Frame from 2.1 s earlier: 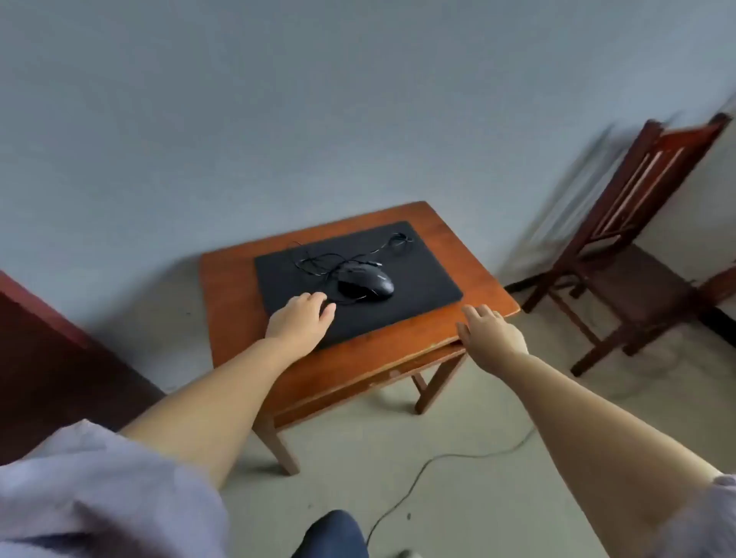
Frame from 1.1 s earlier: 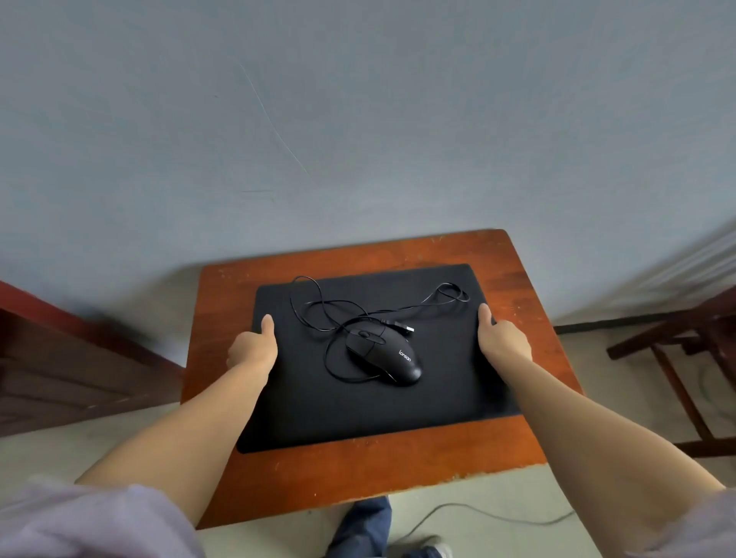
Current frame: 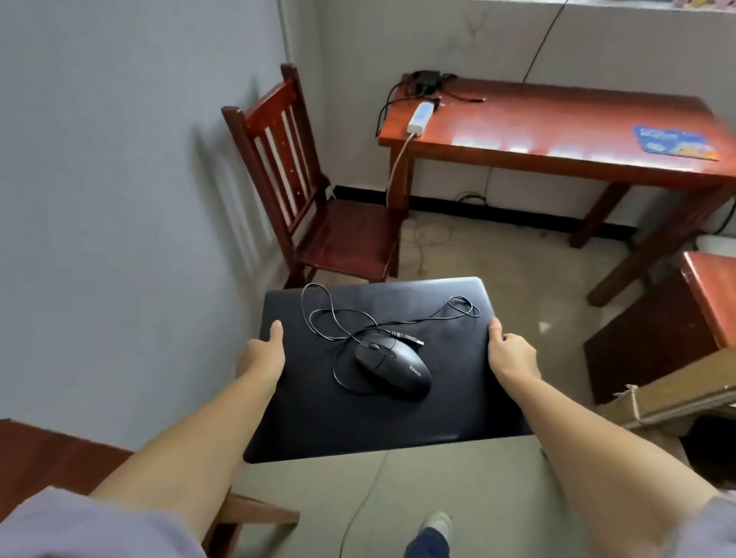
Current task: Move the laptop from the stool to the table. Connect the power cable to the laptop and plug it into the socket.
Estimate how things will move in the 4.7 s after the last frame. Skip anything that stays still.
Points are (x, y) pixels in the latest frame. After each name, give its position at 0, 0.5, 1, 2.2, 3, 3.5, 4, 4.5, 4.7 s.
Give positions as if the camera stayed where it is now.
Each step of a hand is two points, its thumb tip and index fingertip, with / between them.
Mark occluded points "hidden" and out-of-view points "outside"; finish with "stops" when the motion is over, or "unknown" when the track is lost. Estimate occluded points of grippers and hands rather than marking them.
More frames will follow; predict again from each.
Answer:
black laptop: (382, 366) (495, 251) (528, 164) (549, 124) (558, 111) (555, 108) (551, 121) (548, 116) (549, 107)
left hand: (273, 322)/(264, 352) (415, 211)/(398, 235) (471, 131)/(455, 152) (500, 108)/(489, 124) (502, 110)/(490, 117) (476, 105)/(473, 112) (479, 102)/(477, 102) (489, 100)/(488, 103) (495, 91)/(494, 94)
right hand: (494, 321)/(492, 354) (589, 239)/(581, 266) (613, 159)/(604, 186) (608, 115)/(605, 135) (601, 99)/(598, 106) (500, 91)/(501, 96) (496, 101)/(500, 106) (499, 100)/(502, 105) (496, 91)/(504, 97)

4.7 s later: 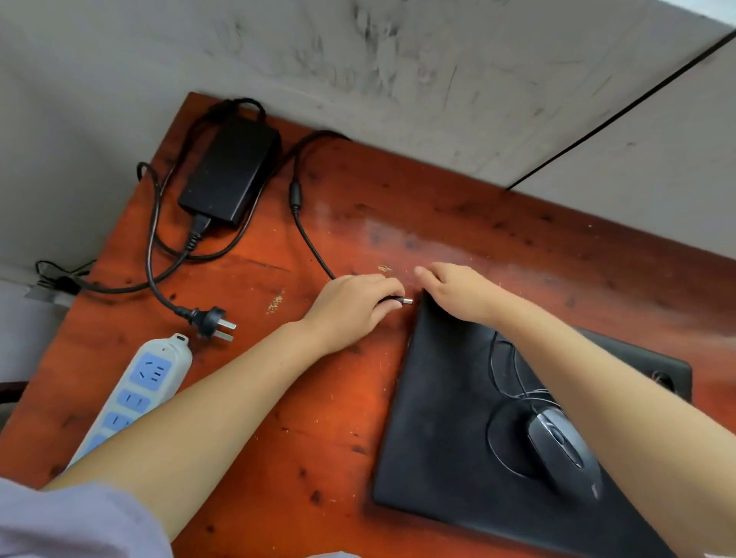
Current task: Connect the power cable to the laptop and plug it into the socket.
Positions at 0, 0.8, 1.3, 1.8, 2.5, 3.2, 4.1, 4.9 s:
black laptop: (529, 431) (561, 431) (554, 436) (537, 425) (519, 416) (491, 399) stops
black power adapter with cable: (230, 170) (239, 170) (239, 171) (231, 171) (230, 172) (234, 171) (204, 184) (212, 186)
left hand: (399, 299)/(401, 292) (465, 284)/(468, 280) (471, 287)/(467, 285) (432, 290)/(431, 284) (394, 309)/(397, 294) (174, 394)/(119, 365) (168, 394)/(122, 366) (164, 394)/(118, 368)
right hand: (415, 266)/(431, 291) (517, 214)/(510, 259) (501, 221)/(492, 268) (455, 240)/(452, 267) (424, 277)/(431, 288) (207, 319)/(208, 289) (145, 354)/(124, 352) (150, 365)/(144, 354)

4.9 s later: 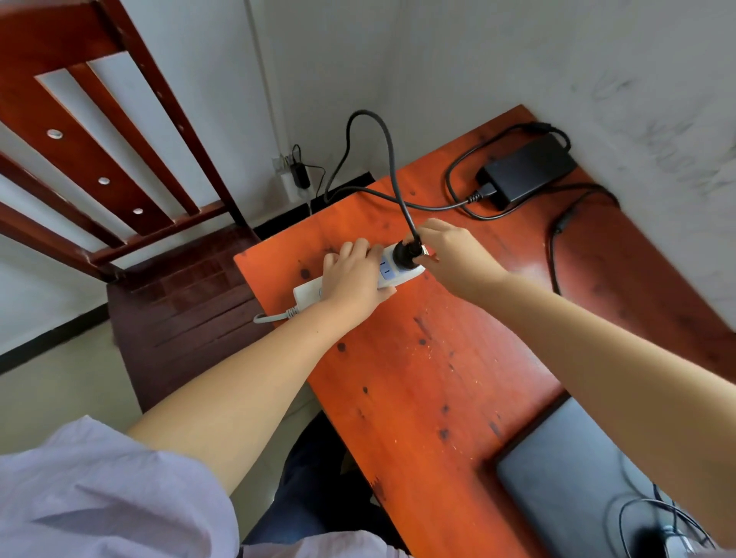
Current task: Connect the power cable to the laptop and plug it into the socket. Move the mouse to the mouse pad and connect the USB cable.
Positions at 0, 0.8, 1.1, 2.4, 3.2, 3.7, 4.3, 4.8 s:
black laptop: (592, 489) (592, 489) (592, 489) (592, 489) (592, 489) (592, 489) (593, 498) (648, 544)
black wired mouse: (673, 545) (673, 545) (673, 545) outside outside stops
left hand: (394, 278)/(378, 240) (458, 273)/(444, 266) (624, 366)/(612, 345) outside outside outside outside outside
right hand: (419, 252)/(414, 243) (497, 268)/(499, 223) (645, 407)/(653, 377) outside outside outside outside outside

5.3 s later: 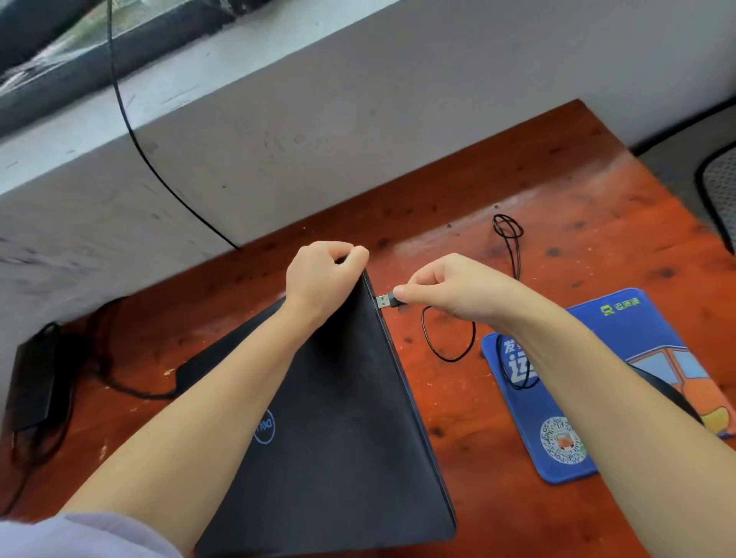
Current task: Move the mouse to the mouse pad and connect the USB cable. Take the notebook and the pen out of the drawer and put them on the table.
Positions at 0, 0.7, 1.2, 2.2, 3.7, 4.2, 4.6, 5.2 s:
black laptop: (299, 426) (296, 425) (298, 426) (324, 414) hidden hidden hidden hidden
black wired mouse: (667, 394) hidden hidden (634, 397) (654, 435) hidden hidden hidden
left hand: (356, 254)/(342, 280) (353, 251)/(337, 278) (355, 251)/(333, 274) (400, 285)/(386, 281) outside outside outside outside
right hand: (389, 285)/(401, 311) (389, 297)/(377, 289) (383, 300)/(373, 288) (601, 380)/(623, 348) outside outside outside outside

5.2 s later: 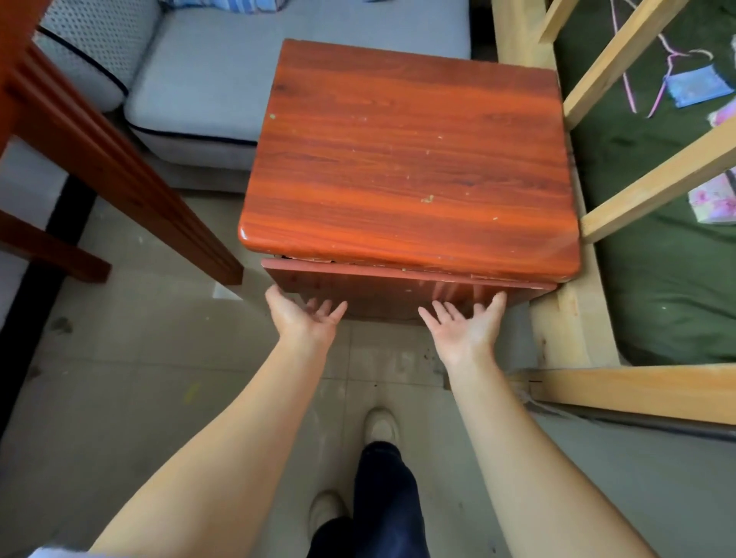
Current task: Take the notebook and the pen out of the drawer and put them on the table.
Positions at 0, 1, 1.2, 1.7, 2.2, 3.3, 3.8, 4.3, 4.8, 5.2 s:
wooden drawer: (405, 288) (400, 314) (401, 314) (406, 315) (406, 315) (406, 315) (406, 315) (405, 320) (404, 311) (408, 286)
gray ring notebook: hidden (414, 291) (414, 291) (414, 291) (416, 292) (429, 300) (346, 384) (263, 543) (319, 428) (312, 367)
pen with black cap: hidden (401, 330) (401, 330) (401, 330) (403, 335) (432, 341) (442, 437) (461, 394) (451, 405) (453, 337)
left hand: (284, 278)/(298, 290) (304, 343)/(327, 330) (322, 353)/(335, 343) (335, 279)/(333, 273) (365, 275)/(349, 283) (380, 274)/(378, 284) (274, 400)/(288, 405) (214, 512)/(227, 499) (323, 401)/(325, 351) (320, 340)/(327, 281)
right hand: (492, 286)/(470, 299) (462, 346)/(451, 331) (440, 365)/(424, 356) (421, 323)/(407, 319) (415, 330)/(409, 331) (451, 356)/(447, 352) (438, 427)/(421, 418) (433, 391)/(425, 371) (419, 402)/(425, 364) (423, 338)/(431, 304)

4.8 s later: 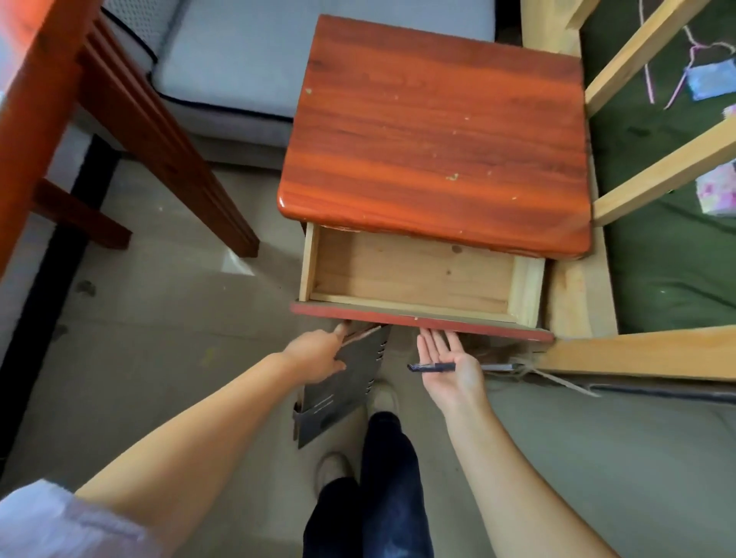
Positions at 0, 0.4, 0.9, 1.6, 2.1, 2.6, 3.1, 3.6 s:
wooden drawer: (423, 282) (429, 258) (424, 257) hidden hidden hidden hidden hidden
gray ring notebook: (342, 383) (338, 328) (337, 314) outside hidden hidden hidden hidden
pen with black cap: (462, 367) (468, 306) (473, 297) outside hidden hidden hidden hidden
left hand: (344, 361)/(346, 317) (345, 305)/(352, 251) (334, 287)/(332, 266) outside unknown
right hand: (433, 365)/(438, 332) (441, 306)/(447, 277) (445, 298)/(445, 269) outside unknown

